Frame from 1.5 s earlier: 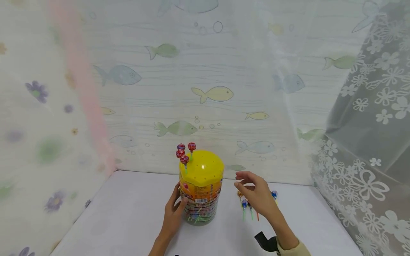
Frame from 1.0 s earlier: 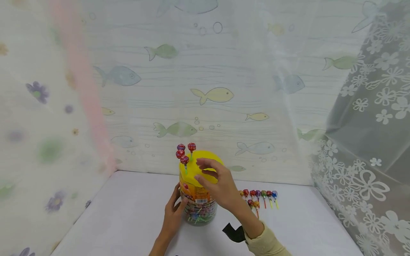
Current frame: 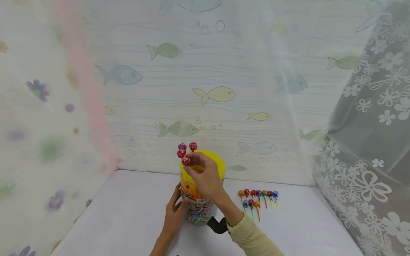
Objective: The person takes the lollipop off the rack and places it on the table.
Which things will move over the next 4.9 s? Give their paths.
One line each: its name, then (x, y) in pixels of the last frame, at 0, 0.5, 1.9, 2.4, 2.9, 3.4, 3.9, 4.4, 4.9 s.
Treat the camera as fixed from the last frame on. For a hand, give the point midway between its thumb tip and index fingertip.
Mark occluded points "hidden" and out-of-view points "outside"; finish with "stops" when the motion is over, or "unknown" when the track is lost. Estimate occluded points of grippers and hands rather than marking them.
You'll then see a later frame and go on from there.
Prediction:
red lollipop with green stick: (186, 161) (186, 156) (221, 179) (240, 189) (262, 193) (267, 199) (265, 205) stops
right hand: (183, 161) (182, 157) (217, 179) (235, 190) (259, 193) (265, 200) (264, 207) (264, 208) (262, 199)

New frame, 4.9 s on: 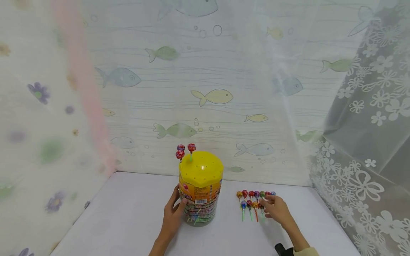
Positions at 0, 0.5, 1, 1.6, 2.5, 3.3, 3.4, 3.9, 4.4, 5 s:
red lollipop with green stick: (192, 148) (192, 148) (192, 148) (192, 148) (191, 146) (198, 144) (199, 146) (218, 157) (238, 174) (261, 190)
right hand: (260, 199) (246, 182) (225, 160) (192, 152) (187, 149) (194, 147) (196, 149) (214, 160) (233, 177) (257, 192)

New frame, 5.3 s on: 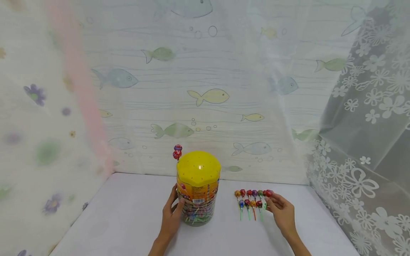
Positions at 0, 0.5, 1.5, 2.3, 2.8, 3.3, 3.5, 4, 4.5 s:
red lollipop with green stick: (269, 193) (273, 202) (265, 204) stops
red lollipop with orange stick: (177, 154) (177, 154) (177, 154) (177, 154) (177, 154) (177, 154) (177, 154) (177, 154) (179, 146)
right hand: (266, 195) (271, 203) (266, 207) (264, 201) (251, 191) (224, 170) (206, 163) (178, 158) (178, 148)

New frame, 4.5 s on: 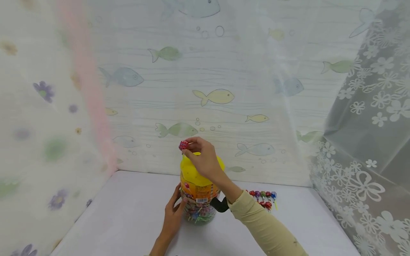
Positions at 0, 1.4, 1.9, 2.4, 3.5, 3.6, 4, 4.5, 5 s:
red lollipop with orange stick: (184, 145) (273, 195) (274, 202) stops
purple lollipop with green stick: (182, 147) (182, 147) (182, 147) (182, 147) (182, 148) (181, 148) (182, 148) (186, 132) (205, 132)
right hand: (182, 147) (271, 195) (274, 204) (267, 195) (178, 153) (178, 153) (178, 152) (182, 136) (202, 136)

